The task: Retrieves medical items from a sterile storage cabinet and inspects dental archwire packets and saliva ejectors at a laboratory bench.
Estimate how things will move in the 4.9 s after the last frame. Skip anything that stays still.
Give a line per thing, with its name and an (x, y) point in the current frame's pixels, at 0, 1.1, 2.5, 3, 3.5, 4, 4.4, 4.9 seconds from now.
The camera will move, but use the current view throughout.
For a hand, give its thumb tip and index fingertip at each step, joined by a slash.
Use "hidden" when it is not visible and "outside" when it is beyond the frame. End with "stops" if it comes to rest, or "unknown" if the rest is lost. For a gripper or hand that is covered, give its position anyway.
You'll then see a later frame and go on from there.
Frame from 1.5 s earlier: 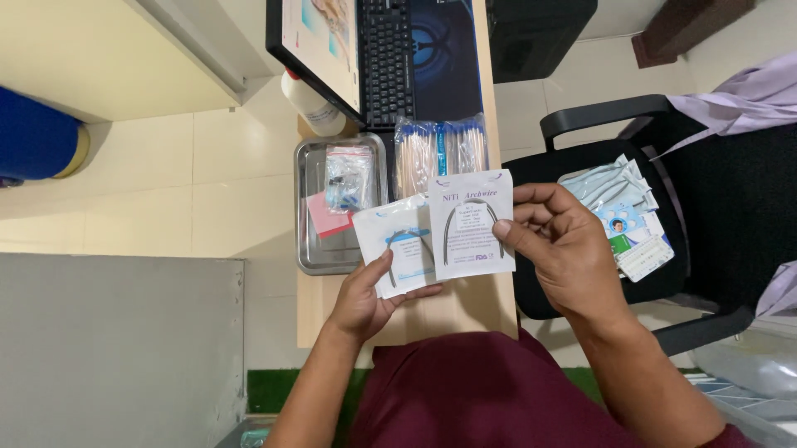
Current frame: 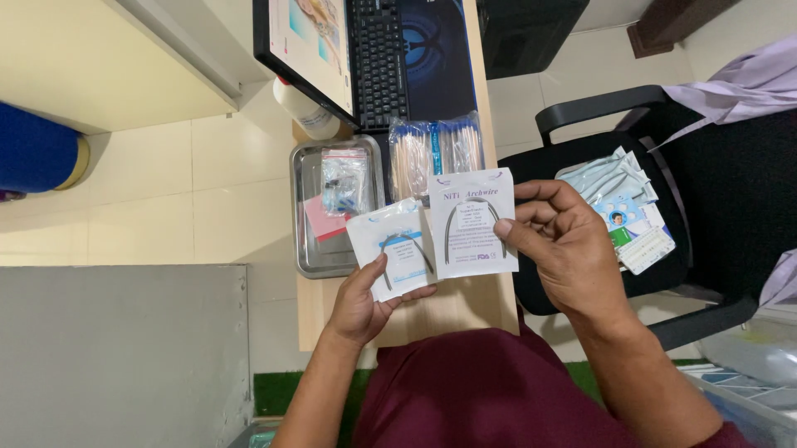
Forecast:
stack of archwire packets: (391, 249) (391, 244) (384, 237) (384, 237) (385, 231) (377, 241) (389, 242) (390, 238)
purple-print NiTi packet, thick wires: (473, 223) (471, 221) (449, 249) (451, 256) (453, 268) stops
blue-striped archwire packet, thick wires: hidden hidden hidden (431, 238) (469, 210) (461, 207) (462, 202) (467, 200)
left hand: (380, 254)/(404, 242) (380, 249)/(405, 236) (369, 244)/(394, 226) (403, 243)/(430, 225) (381, 237)/(398, 218) (372, 247)/(392, 232) (382, 248)/(401, 232) (370, 251)/(397, 230)
right hand: (501, 222)/(507, 194) (497, 220)/(501, 195) (469, 246)/(482, 237) (458, 238)/(459, 227) (497, 217)/(504, 196) (496, 207)/(495, 192) (503, 204)/(498, 189) (507, 200)/(503, 185)

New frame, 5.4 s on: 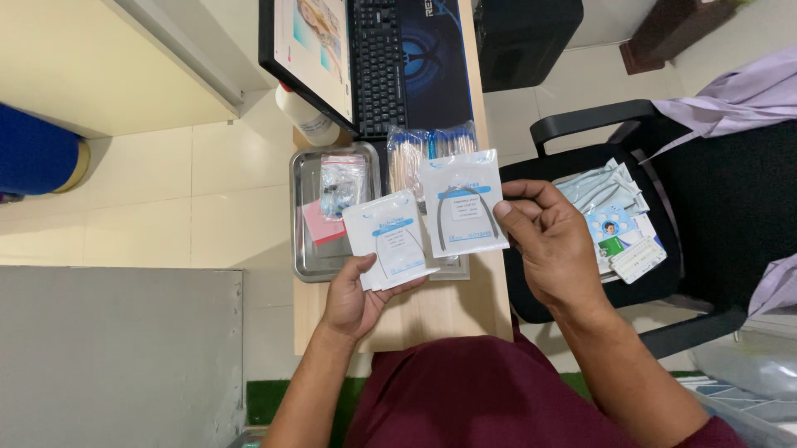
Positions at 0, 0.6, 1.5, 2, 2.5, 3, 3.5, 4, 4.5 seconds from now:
stack of archwire packets: (389, 240) (381, 240) (368, 231) (386, 229) (385, 231) (383, 232) (389, 231) stops
blue-striped archwire packet, thick wires: (463, 204) (462, 204) (446, 246) (446, 257) (445, 273) stops
blue-striped archwire packet, thin wire: hidden hidden hidden (441, 232) (460, 217) (461, 217) (464, 216) stops
left hand: (369, 253)/(395, 233) (364, 254)/(389, 233) (351, 247)/(371, 222) (403, 246)/(412, 219) (386, 247)/(393, 221) (384, 249)/(393, 223) (383, 248)/(402, 229) (316, 218)/(410, 211) (317, 221)/(413, 214)
right hand: (502, 207)/(500, 190) (500, 206)/(498, 190) (470, 227)/(480, 224) (461, 227)/(462, 212) (482, 213)/(485, 194) (484, 215)/(486, 195) (487, 212)/(489, 193) stops

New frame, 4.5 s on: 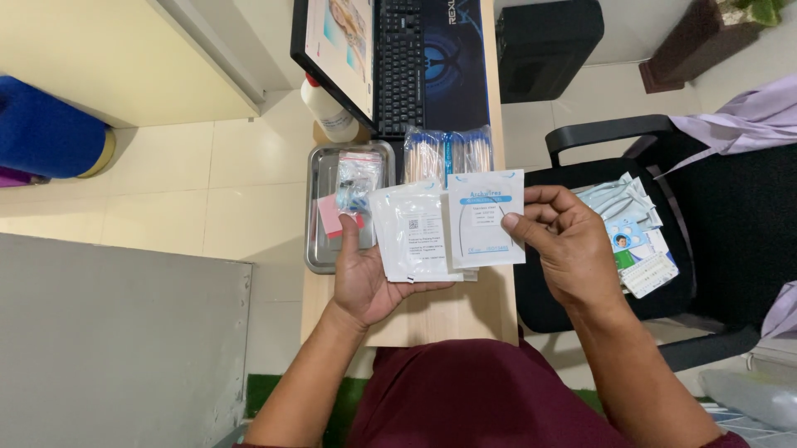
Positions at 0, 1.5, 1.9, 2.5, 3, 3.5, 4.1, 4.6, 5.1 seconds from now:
stack of archwire packets: (412, 233) (405, 239) stops
white packet with QR code: hidden (440, 237) (437, 244) (462, 228) (462, 230) (488, 207) (492, 208) stops
left hand: (337, 216)/(431, 216) (359, 208)/(447, 215) (374, 204)/(449, 205) (371, 202)/(447, 201) (366, 200)/(446, 201) (353, 206)/(424, 203) stops
right hand: (508, 217)/(513, 201) (464, 223)/(466, 203) (460, 226)/(466, 205) (489, 206)/(494, 190) (489, 209)/(493, 188) (523, 189)/(530, 169) (526, 190)/(534, 172) (531, 191)/(540, 183) (529, 192)/(537, 171)

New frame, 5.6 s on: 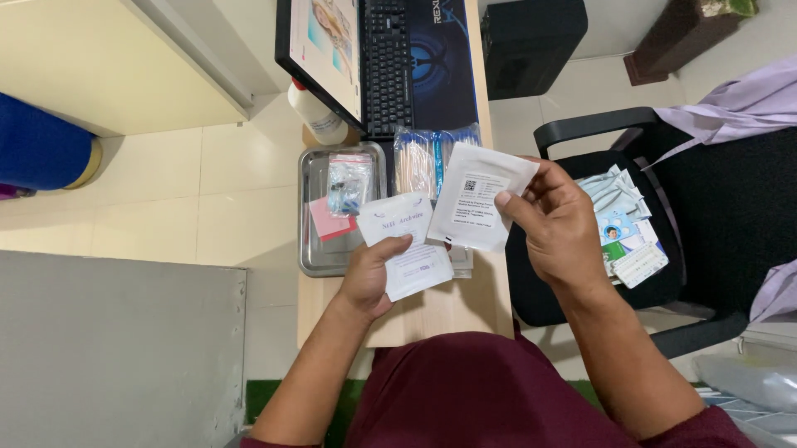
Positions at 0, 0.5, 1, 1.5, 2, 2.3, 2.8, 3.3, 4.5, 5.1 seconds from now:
stack of archwire packets: (403, 245) (409, 245) (414, 246) (417, 249) (411, 248) (409, 247) (406, 248) (391, 260) (414, 231) (426, 234)
white packet with QR code: (479, 198) (468, 229) (472, 232) (476, 221) (488, 199) (498, 190) (488, 205) (495, 134) (439, 111) (439, 111)
left hand: (409, 237)/(427, 214) (430, 239)/(436, 214) (434, 246)/(440, 222) (435, 248)/(442, 223) (419, 241)/(431, 221) (416, 241)/(429, 221) (415, 244)/(429, 222) (394, 254)/(409, 226) (349, 195)/(430, 187) (421, 216)/(456, 204)
right hand: (499, 197)/(505, 168) (488, 214)/(485, 204) (485, 214)/(482, 204) (488, 211)/(504, 197) (492, 216)/(489, 195) (502, 207)/(499, 185) (498, 209)/(492, 196) (506, 147)/(515, 133) (457, 204)/(459, 201) (500, 198)/(510, 192)

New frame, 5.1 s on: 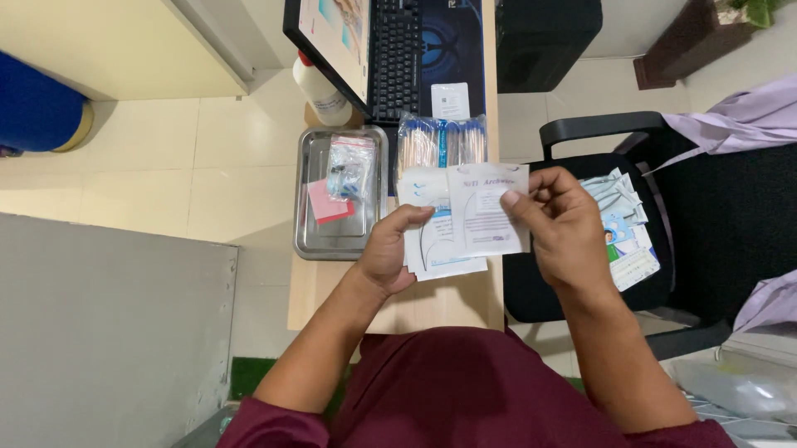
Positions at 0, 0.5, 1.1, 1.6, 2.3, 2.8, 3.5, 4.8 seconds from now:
stack of archwire packets: (430, 228) (408, 234) (400, 237) (436, 265) (412, 236) (409, 232) (412, 234) (407, 227)
purple-print NiTi packet, thin wire: (489, 209) (512, 197) (493, 203) (474, 207) (473, 188) (476, 189) (476, 188) (458, 233)
left hand: (427, 209)/(463, 199) (382, 203)/(435, 200) (382, 213)/(427, 204) (440, 241)/(469, 228) (405, 205)/(438, 201) (394, 195)/(430, 191) (395, 196)/(431, 192) (367, 183)/(427, 188)
right hand: (509, 197)/(519, 192) (533, 181)/(546, 170) (514, 189)/(528, 180) (495, 196)/(504, 189) (506, 204)/(500, 205) (519, 207)/(512, 203) (515, 205)/(511, 202) (465, 230)/(468, 238)

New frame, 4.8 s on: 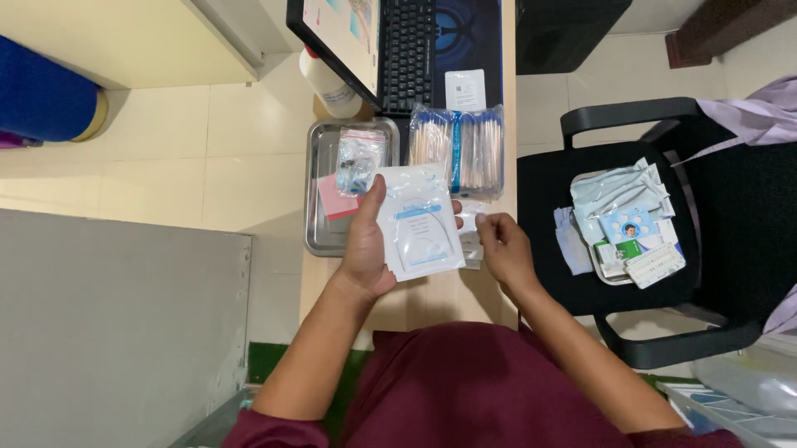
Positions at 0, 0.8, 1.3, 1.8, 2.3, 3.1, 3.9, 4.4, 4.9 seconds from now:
stack of archwire packets: (418, 221) (419, 225) (417, 212) (414, 208) (415, 210) (408, 207) (405, 214) (408, 206) (409, 205)
purple-print NiTi packet, thin wire: (471, 224) hidden hidden (473, 251) (473, 251) hidden hidden hidden hidden
blue-striped archwire packet, two wires: hidden (460, 201) (479, 187) (493, 181) (497, 182) (465, 228) (467, 238) (469, 247) (469, 247)
blue-striped archwire packet, thick wires: hidden hidden hidden hidden hidden hidden (471, 210) (501, 178) (501, 176)
left hand: (377, 176)/(439, 180) (422, 216)/(450, 197) (416, 214)/(443, 196) (405, 211)/(430, 191) (403, 212)/(427, 193) (394, 207)/(433, 182) (414, 212)/(434, 193) (402, 204)/(423, 186) (401, 202)/(421, 182)
right hand: (478, 220)/(481, 228) (497, 204)/(492, 205) (513, 200)/(507, 199) (531, 197)/(526, 195) (532, 197)/(527, 198) (483, 228)/(493, 222) (505, 202)/(501, 207) (538, 175)/(530, 172) (536, 174)/(530, 172)

